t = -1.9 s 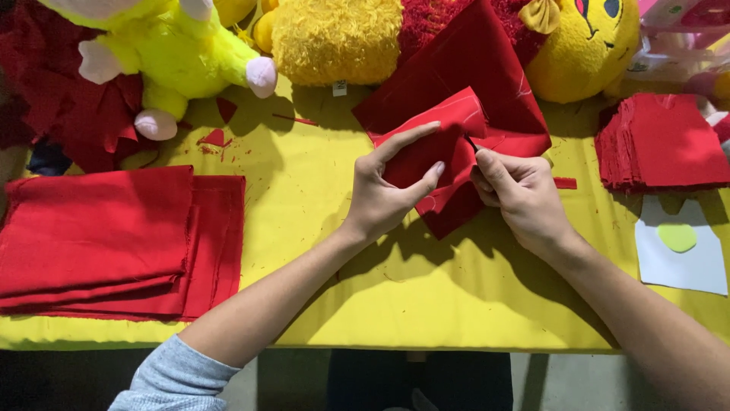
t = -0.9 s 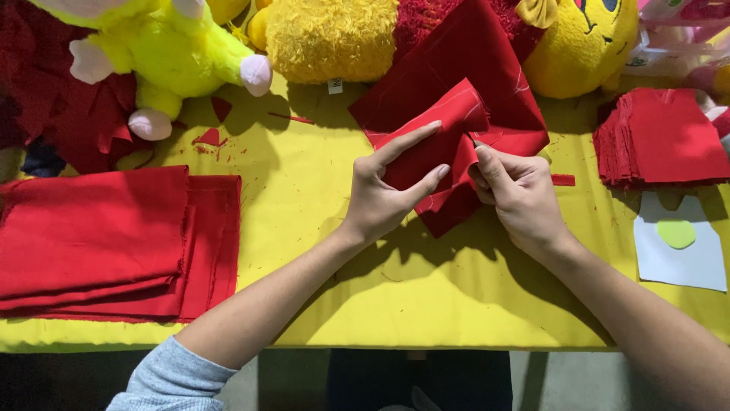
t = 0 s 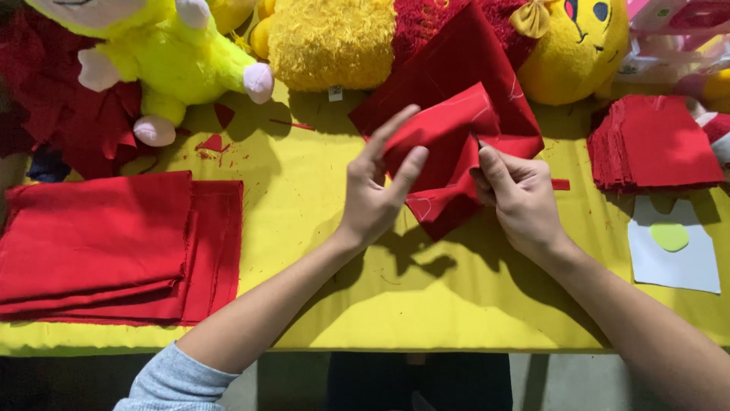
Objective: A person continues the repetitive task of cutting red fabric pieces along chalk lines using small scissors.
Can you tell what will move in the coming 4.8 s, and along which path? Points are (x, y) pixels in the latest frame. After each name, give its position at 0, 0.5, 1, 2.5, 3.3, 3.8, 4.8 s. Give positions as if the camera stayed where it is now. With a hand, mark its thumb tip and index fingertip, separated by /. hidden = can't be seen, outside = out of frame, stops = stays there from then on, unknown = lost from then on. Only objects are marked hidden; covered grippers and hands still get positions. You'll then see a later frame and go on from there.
small red fabric piece with chalk outline: (441, 143) (426, 147) (418, 164) (420, 180) (425, 180) (426, 184) (427, 187)
small black scissors: (480, 145) (460, 165) (455, 170) (447, 168) stops
left hand: (422, 152)/(412, 104) (394, 135)/(390, 139) (414, 183)/(415, 171) (440, 161)/(431, 169) (441, 161)/(435, 151) (438, 156)/(433, 154) (434, 158)/(431, 158)
right hand: (483, 153)/(472, 179) (466, 172)/(458, 196) (463, 180)/(443, 177) (455, 175)/(443, 171) (456, 163)/(449, 187) (455, 168)/(446, 195) (452, 172)/(439, 188)

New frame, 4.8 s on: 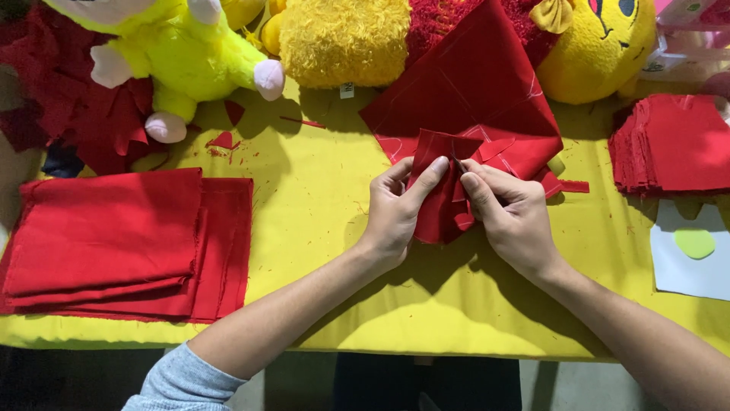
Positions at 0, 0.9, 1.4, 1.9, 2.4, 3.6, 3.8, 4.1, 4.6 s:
small red fabric piece with chalk outline: (441, 190) (441, 194) (440, 194) (441, 196) (442, 198) (437, 198) (439, 200) (439, 203) (442, 205)
right hand: (468, 175)/(454, 191) (465, 172)/(452, 190) (463, 176)/(459, 204) (468, 164)/(456, 186) (466, 170)/(466, 206) (466, 176)/(451, 185) (466, 173)/(449, 178) (465, 176)/(458, 201) (465, 171)/(468, 208)

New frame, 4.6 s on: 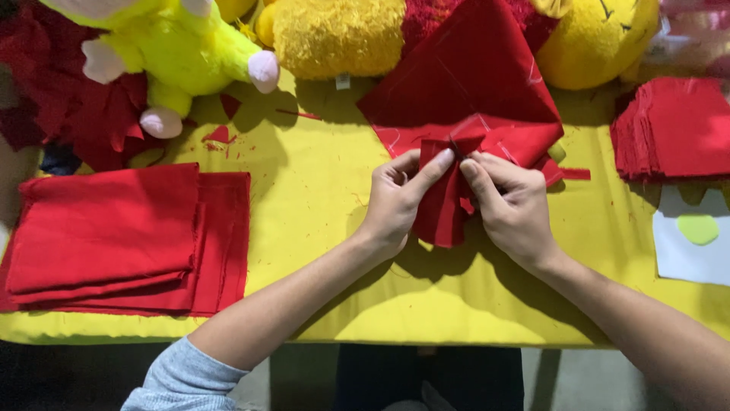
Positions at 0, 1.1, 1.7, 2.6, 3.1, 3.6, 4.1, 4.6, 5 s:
small red fabric piece with chalk outline: (441, 194) (432, 175) (437, 179) (443, 193) stops
small black scissors: (461, 158) (478, 139) (467, 164) (458, 172) (457, 172) (456, 170) stops
left hand: (457, 155)/(456, 152) (432, 133)/(431, 128) (433, 146)/(425, 133) (448, 164)/(440, 152) (449, 161)/(443, 152) (447, 164)/(443, 154) (451, 162)/(448, 149) (455, 163)/(451, 150) (451, 156)/(450, 146)
right hand: (464, 160)/(467, 197) (485, 148)/(473, 135) (470, 171)/(467, 152) (467, 185)/(465, 171) (464, 185)/(460, 174) (464, 182)/(458, 175) stops

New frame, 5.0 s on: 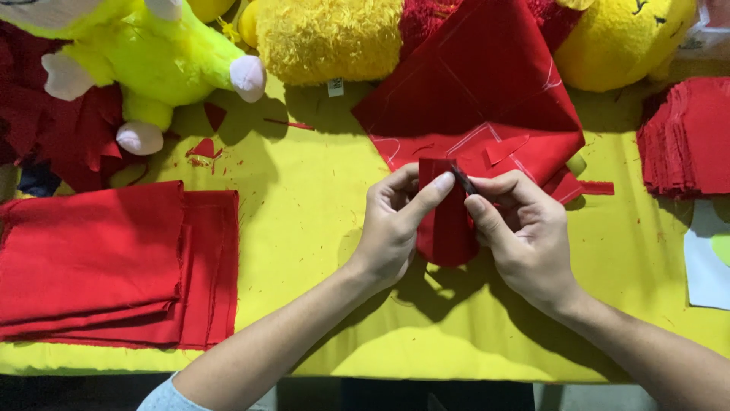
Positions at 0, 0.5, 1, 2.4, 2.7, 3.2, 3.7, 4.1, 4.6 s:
small red fabric piece with chalk outline: (446, 216) (448, 221) (449, 220) (452, 192) (456, 200) (454, 195) (442, 208) (444, 216) (443, 221)
small black scissors: (465, 183) (464, 185) (467, 181) (515, 164) (517, 165) (512, 156) (508, 166) (472, 185) (472, 178)
left hand: (459, 178)/(457, 165) (460, 182)/(464, 170) (460, 184)/(463, 173) (447, 170)/(410, 111) (450, 181)/(423, 116) (443, 160)/(416, 105) (454, 170)/(455, 157) (456, 172)/(460, 164) (459, 177)/(461, 169)
right hand: (472, 198)/(467, 187) (470, 201)/(467, 188) (473, 196)/(468, 183) (494, 161)/(496, 161) (489, 163)/(492, 156) (490, 152)/(490, 150) (495, 169)/(488, 148) (488, 178)/(464, 163) (482, 184)/(466, 205)

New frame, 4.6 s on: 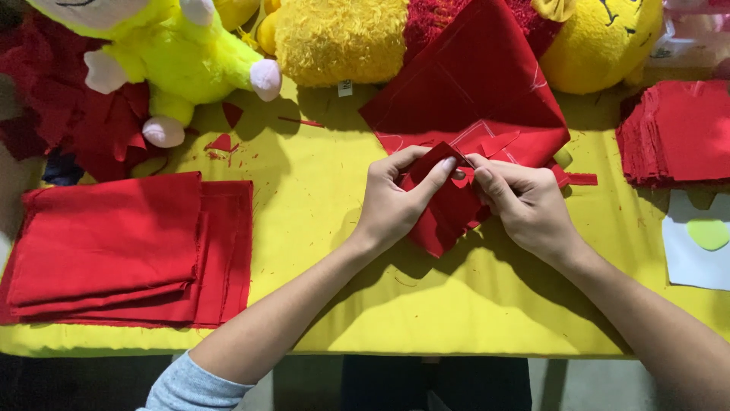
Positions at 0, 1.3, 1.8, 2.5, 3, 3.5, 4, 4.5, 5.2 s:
small red fabric piece with chalk outline: (444, 203) (445, 206) (445, 204) (446, 209) (447, 212) (449, 212) (449, 198) (452, 198) (430, 152)
small black scissors: (470, 167) (466, 168) (467, 167) (468, 169) (467, 169) (470, 170) (499, 153) (506, 145) (495, 160)
left hand: (458, 163)/(460, 155) (457, 166)/(458, 156) (458, 166)/(458, 154) (465, 172)/(466, 159) (468, 175)/(469, 164) (469, 176)/(472, 167) (460, 171)/(456, 138) (461, 199)/(446, 125) (442, 168)/(402, 98)
right hand: (478, 171)/(464, 192) (476, 174)/(457, 165) (477, 173)/(457, 163) (476, 173)/(458, 163) (475, 172)/(456, 170) (480, 171)/(460, 172) (509, 134)/(479, 165) (488, 150)/(484, 152) (472, 161)/(472, 156)

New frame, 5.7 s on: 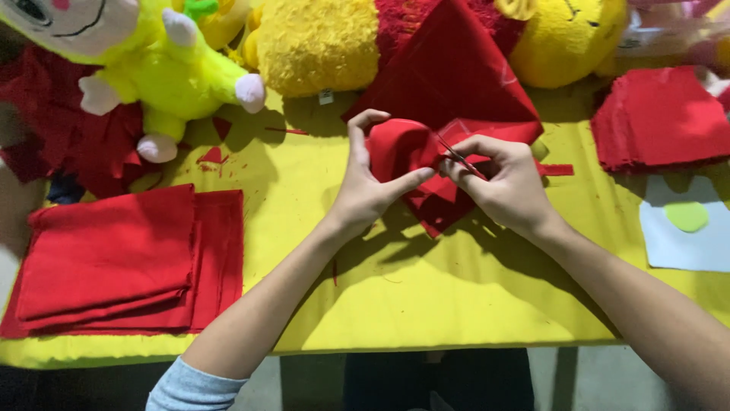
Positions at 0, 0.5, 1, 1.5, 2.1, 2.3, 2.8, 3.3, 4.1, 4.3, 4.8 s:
small red fabric piece with chalk outline: (403, 153) (394, 149) (374, 136) (376, 140) (392, 149) (393, 148) (396, 150) stops
small black scissors: (464, 163) (467, 155) (436, 161) (444, 157) (445, 161) stops
left hand: (426, 171)/(382, 114) (421, 160)/(371, 112) (395, 142)/(341, 113) (402, 144)/(348, 117) (417, 156)/(361, 121) (417, 156)/(359, 118) (417, 160)/(357, 118) (416, 161)/(359, 116) (413, 161)/(361, 112) (412, 162)/(362, 113) (417, 163)/(373, 115)
right hand: (448, 164)/(443, 155) (456, 154)/(449, 151) (445, 167)/(428, 183) (451, 148)/(460, 198) (455, 158)/(463, 194) (455, 161)/(451, 188) (454, 165)/(436, 174) (456, 165)/(438, 162) (453, 166)/(434, 166) (454, 166)/(435, 173) (450, 164)/(459, 201)

